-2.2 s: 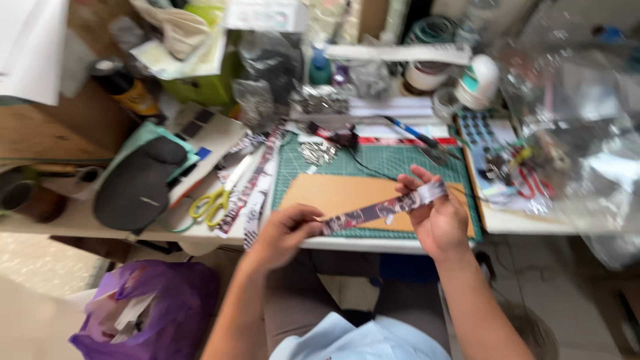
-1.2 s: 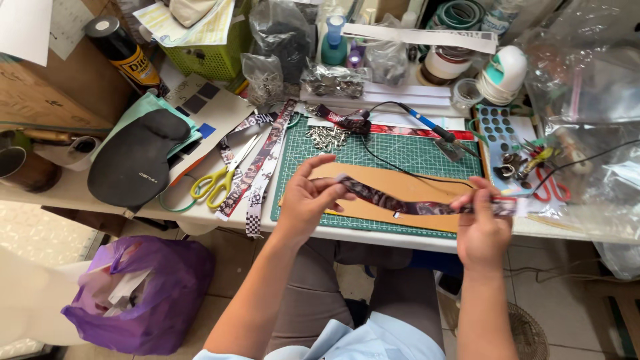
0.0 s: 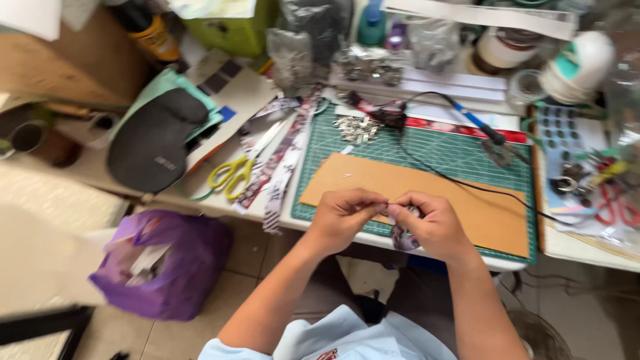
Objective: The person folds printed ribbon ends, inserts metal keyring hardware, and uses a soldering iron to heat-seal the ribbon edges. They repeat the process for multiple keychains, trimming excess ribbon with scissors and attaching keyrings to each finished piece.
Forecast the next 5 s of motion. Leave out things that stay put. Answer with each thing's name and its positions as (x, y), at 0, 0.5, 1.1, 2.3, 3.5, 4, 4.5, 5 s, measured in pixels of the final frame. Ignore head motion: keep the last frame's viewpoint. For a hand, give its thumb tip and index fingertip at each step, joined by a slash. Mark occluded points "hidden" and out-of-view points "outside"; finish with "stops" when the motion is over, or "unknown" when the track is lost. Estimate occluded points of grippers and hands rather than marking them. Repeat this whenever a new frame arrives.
dark printed ribbon strip: (404, 230) (405, 212) (377, 217) (447, 237) (482, 262) (502, 255) stops
blue-handled soldering iron: (485, 129) (485, 129) (485, 129) (485, 129) (485, 155) (505, 166) stops
left hand: (381, 208)/(385, 202) (176, 210)/(180, 198) (150, 185)/(150, 202) (440, 212)/(444, 192) (472, 163)/(485, 144) (492, 176)/(510, 160) (496, 178)/(513, 163) (497, 178)/(515, 164)
right hand: (393, 211)/(389, 211) (417, 176)/(413, 181) (372, 192)/(367, 193) (471, 216)/(454, 212) (517, 213)/(515, 206) (548, 206)/(550, 200) stops

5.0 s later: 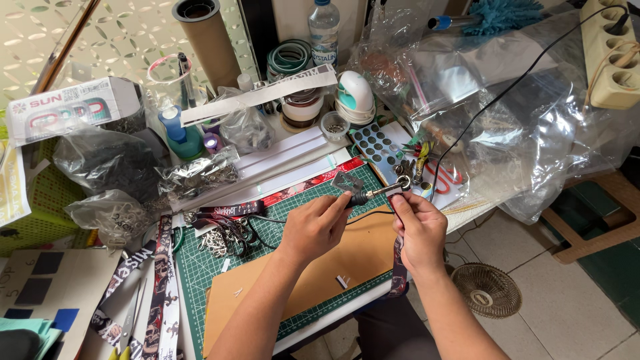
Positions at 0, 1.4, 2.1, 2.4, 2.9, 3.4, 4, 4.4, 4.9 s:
dark printed ribbon strip: (399, 260) (401, 262) (398, 261) (397, 261) (396, 260) (395, 255) (398, 254) (402, 255) (416, 270)
blue-handled soldering iron: (347, 201) (347, 203) (348, 204) (348, 203) (348, 202) (348, 201) (348, 202) (338, 195) (324, 170)
left hand: (349, 208)/(350, 193) (347, 209)/(350, 194) (348, 210)/(351, 195) (349, 211)/(350, 195) (349, 210)/(351, 193) (350, 209)/(352, 193) (349, 209)/(353, 193) (342, 203)/(342, 186) (323, 176)/(333, 166)
right hand: (400, 200)/(397, 195) (407, 200)/(404, 194) (397, 204)/(393, 202) (393, 206)/(390, 205) (394, 205)/(390, 204) (401, 201)/(395, 202) (410, 197)/(405, 201) (409, 195)/(406, 196) (431, 227)/(426, 222)

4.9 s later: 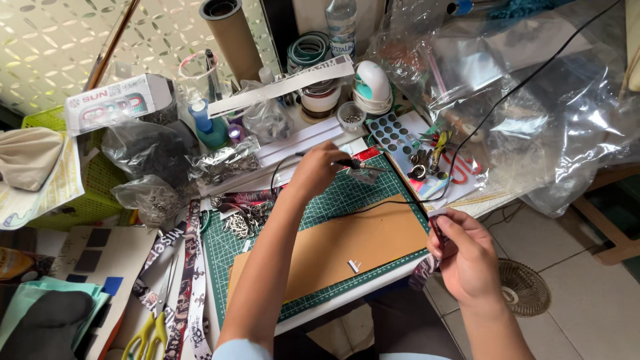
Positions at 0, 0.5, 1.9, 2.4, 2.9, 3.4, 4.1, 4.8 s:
dark printed ribbon strip: (428, 262) (420, 271) (341, 252) (335, 251) (353, 244) (355, 257) (346, 258) (356, 257)
yellow-handled scissors: (153, 322) (153, 322) (153, 322) (153, 322) (153, 322) (153, 322) (153, 314) (218, 353)
left hand: (341, 167)/(351, 158) (342, 167)/(349, 146) (273, 259)/(276, 249) (316, 253)/(296, 239) (326, 224)/(331, 221) (253, 257)/(250, 251) (150, 330)/(140, 324) (247, 357)/(234, 336)
right hand: (445, 221)/(440, 216) (437, 223)/(432, 216) (373, 218)/(372, 218) (325, 252)/(318, 243) (344, 231)/(339, 226) (353, 245)/(350, 240) (313, 243)/(309, 243) (330, 240)/(325, 238)

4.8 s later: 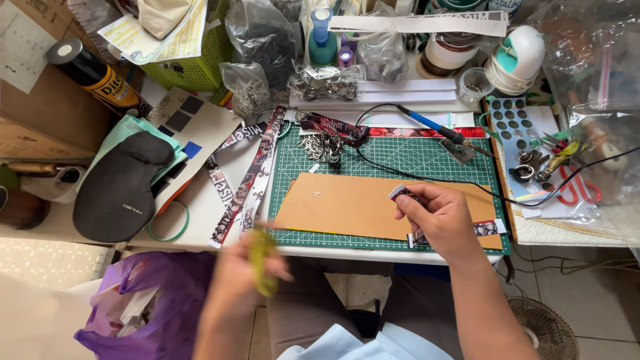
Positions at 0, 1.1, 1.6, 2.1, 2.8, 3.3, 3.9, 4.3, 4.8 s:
dark printed ribbon strip: (420, 228) (432, 232) (431, 231) (432, 231) (439, 219) (432, 243) (447, 244) (439, 249) (458, 244)
blue-handled soldering iron: (442, 130) (442, 130) (442, 130) (442, 130) (442, 130) (442, 130) (442, 130) (441, 132) (461, 136)
yellow-handled scissors: (261, 250) (367, 254) (367, 258) (368, 261) (287, 223) (199, 196) (233, 193) stops
left hand: (283, 265)/(277, 244) (355, 284)/(352, 251) (354, 284)/(352, 260) (358, 287)/(354, 261) (300, 236)/(285, 216) (189, 217)/(186, 188) (256, 176)/(257, 146) (426, 136)/(438, 123) (442, 147)/(449, 131)
right hand: (402, 201)/(396, 197) (405, 230)/(396, 225) (405, 230)/(395, 226) (405, 233)/(395, 231) (405, 219)/(416, 224) (435, 219)/(439, 213) (492, 226)/(486, 220) (481, 232)/(476, 226) (507, 211)/(502, 208)

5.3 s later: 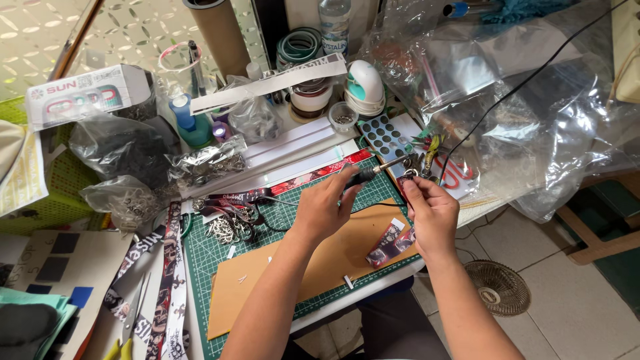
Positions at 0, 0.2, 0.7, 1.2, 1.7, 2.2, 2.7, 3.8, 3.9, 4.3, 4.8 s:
dark printed ribbon strip: (394, 243) (394, 241) (398, 241) (398, 241) (399, 240) (397, 242) (397, 243) (407, 249) (410, 255) stops
blue-handled soldering iron: (353, 179) (358, 183) (365, 191) (367, 192) stops
left hand: (357, 188)/(355, 170) (363, 191)/(363, 176) (366, 193)/(368, 183) (371, 197)/(370, 186) stops
right hand: (410, 185)/(408, 180) (413, 182)/(410, 178) (418, 186)/(416, 181) (419, 184)/(416, 180) (423, 182)/(421, 179) (420, 185)/(417, 180) (414, 187)/(412, 184) (422, 187)/(416, 186) stops

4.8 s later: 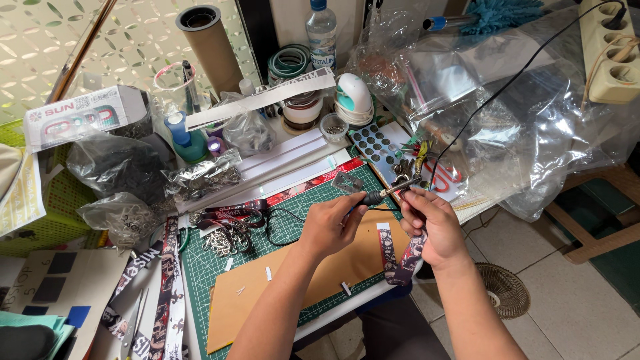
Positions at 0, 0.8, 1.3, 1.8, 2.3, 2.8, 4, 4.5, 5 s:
dark printed ribbon strip: (405, 262) (411, 259) (407, 272) (397, 265) (418, 252) (403, 259) (377, 276) (345, 276) (342, 280)
blue-handled soldering iron: (361, 203) (352, 197) (327, 177) (320, 178) stops
left hand: (365, 208)/(364, 196) (360, 203)/(360, 190) (325, 184)/(331, 171) (348, 190)/(345, 174) (410, 285)/(403, 268) (332, 359)/(362, 325) (309, 264)/(312, 252) (332, 282)/(309, 239) (323, 272)/(325, 259)
right hand: (413, 196)/(408, 197) (422, 187)/(419, 193) (419, 214)/(415, 209) (398, 224)/(396, 218) (450, 197)/(450, 193) (451, 171)/(451, 176) (428, 225)/(424, 225) (355, 268)/(351, 258) (344, 276)/(344, 260)

